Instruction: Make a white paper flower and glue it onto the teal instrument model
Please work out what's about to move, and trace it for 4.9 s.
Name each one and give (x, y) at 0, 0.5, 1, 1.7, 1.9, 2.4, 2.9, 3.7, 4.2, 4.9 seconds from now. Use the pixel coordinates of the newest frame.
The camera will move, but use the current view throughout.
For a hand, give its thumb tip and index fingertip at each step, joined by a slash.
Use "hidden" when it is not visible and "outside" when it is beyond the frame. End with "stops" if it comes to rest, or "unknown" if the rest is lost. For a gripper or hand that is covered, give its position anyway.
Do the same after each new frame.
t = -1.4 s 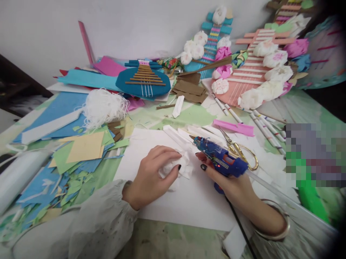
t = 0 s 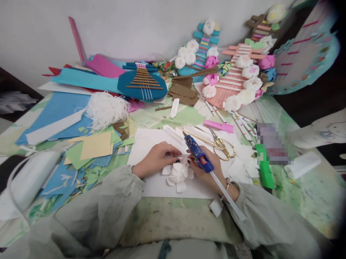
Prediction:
blue hot glue gun: (198, 153) (197, 153) (197, 155) (197, 154) (195, 155) (224, 146) (221, 164) (206, 167) (208, 166) (229, 163)
left hand: (177, 159)/(182, 156) (175, 159)/(180, 156) (175, 161)/(180, 158) (181, 162)/(183, 162) (180, 161)/(182, 161) (179, 160)/(185, 155) (178, 157)/(182, 158) (179, 157)/(184, 159) (178, 157)/(183, 158) (180, 174)/(183, 158)
right hand: (192, 160)/(190, 153) (189, 163)/(188, 153) (188, 165)/(188, 155) (189, 162)/(189, 157) (189, 162)/(188, 157) (209, 155)/(209, 153) (215, 174)/(214, 171) (200, 177)/(205, 175) (201, 176)/(207, 175) (218, 174)/(220, 173)

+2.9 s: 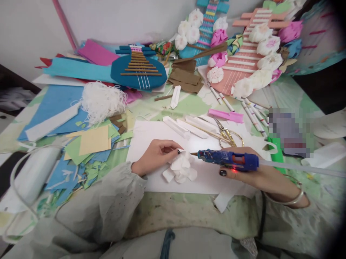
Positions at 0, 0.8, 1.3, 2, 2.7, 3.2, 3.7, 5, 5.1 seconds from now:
blue hot glue gun: (227, 159) (210, 162) (212, 162) (237, 159) (243, 158) (249, 176) (255, 196) (217, 183) (217, 185)
white paper flower: (181, 167) (180, 170) (181, 170) (182, 168) (183, 170) (183, 175) (183, 172) stops
left hand: (179, 152)/(184, 152) (180, 151)/(185, 153) (179, 151)/(185, 152) (181, 170)/(185, 152) (180, 170)/(189, 159) (175, 170)/(185, 163) (190, 179)/(192, 152) (188, 179)/(189, 163) (187, 179)/(188, 163)
right hand: (221, 171)/(220, 167) (204, 174)/(209, 171) (204, 172)/(212, 171) (224, 171)/(226, 169) (229, 171)/(227, 166) unknown

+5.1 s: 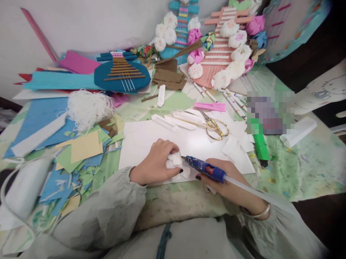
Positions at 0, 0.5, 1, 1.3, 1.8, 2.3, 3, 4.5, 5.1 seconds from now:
blue hot glue gun: (206, 168) (206, 169) (214, 151) (188, 150) (192, 152) (198, 152) (198, 166) (203, 147) (205, 148)
left hand: (179, 168)/(179, 154) (180, 168)/(179, 154) (178, 171)/(175, 154) (175, 167)/(173, 154) (179, 174)/(177, 156) (178, 168)/(181, 156) (177, 162)/(181, 152) (176, 159)/(180, 144) (172, 156)/(180, 159)
right hand: (200, 174)/(208, 179) (201, 175)/(209, 180) (201, 161)/(206, 157) (187, 159)/(191, 158) (188, 159)/(190, 159) (190, 158)/(190, 155) (189, 167)/(185, 160) (190, 153)/(193, 149) (191, 154)/(193, 150)

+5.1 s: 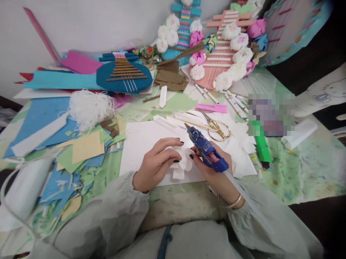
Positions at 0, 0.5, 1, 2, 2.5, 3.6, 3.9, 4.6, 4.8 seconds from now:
blue hot glue gun: (208, 150) (206, 150) (205, 150) (203, 154) (211, 175) (209, 171) (229, 171) (228, 150) (228, 150)
white paper flower: (182, 160) (181, 162) (178, 160) (180, 163) (173, 159) (175, 161) (174, 160) (178, 156) (175, 154)
left hand: (175, 157)/(183, 161) (174, 162)/(185, 160) (179, 167)/(179, 140) (184, 164)/(185, 149) (178, 156)/(176, 142) (180, 159)/(178, 145) (178, 158)/(176, 143) (176, 152)/(173, 139) (174, 151)/(171, 138)
right hand: (193, 155)/(195, 151) (193, 156)/(194, 152) (194, 156)/(194, 152) (192, 160)/(191, 154) (205, 181)/(210, 181) (203, 175)/(209, 178) (216, 171)/(225, 170) (201, 162)/(201, 143) (182, 158)/(179, 141)

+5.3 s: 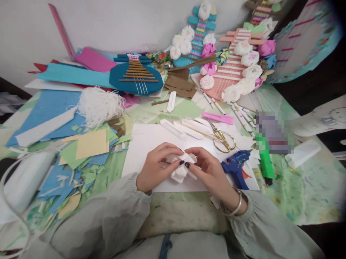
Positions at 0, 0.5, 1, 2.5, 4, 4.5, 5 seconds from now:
blue hot glue gun: (236, 165) (236, 165) (236, 165) (236, 165) (236, 167) (287, 183) (262, 179)
white paper flower: (181, 165) (181, 164) (187, 157) (187, 160) (174, 155) stops
left hand: (181, 159)/(185, 155) (176, 156)/(184, 147) (180, 159)/(179, 147) (182, 168)/(188, 151) (178, 154)/(179, 146) stops
right hand: (189, 164)/(186, 154) (190, 163)/(187, 153) (195, 160)/(194, 148) (196, 161)/(191, 148) (235, 179)/(244, 174) (254, 194)/(268, 178) unknown

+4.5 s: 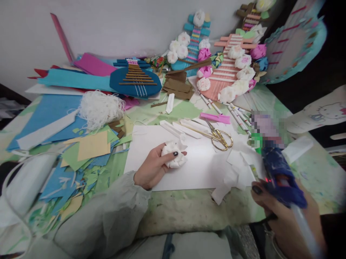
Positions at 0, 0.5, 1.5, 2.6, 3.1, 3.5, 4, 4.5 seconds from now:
blue hot glue gun: (280, 175) (258, 173) (214, 169) (246, 162) (260, 167) (275, 173) (300, 183) (300, 183)
white paper flower: (174, 154) (173, 154) (177, 156) (184, 165) (180, 160) (182, 160) (181, 161) (180, 163)
left hand: (178, 153)/(178, 145) (178, 152)/(177, 143) (182, 158)/(183, 148) (187, 168)/(191, 157) (183, 163)/(186, 149) (184, 162)/(186, 150) (187, 164)/(187, 154) (188, 162)/(187, 156)

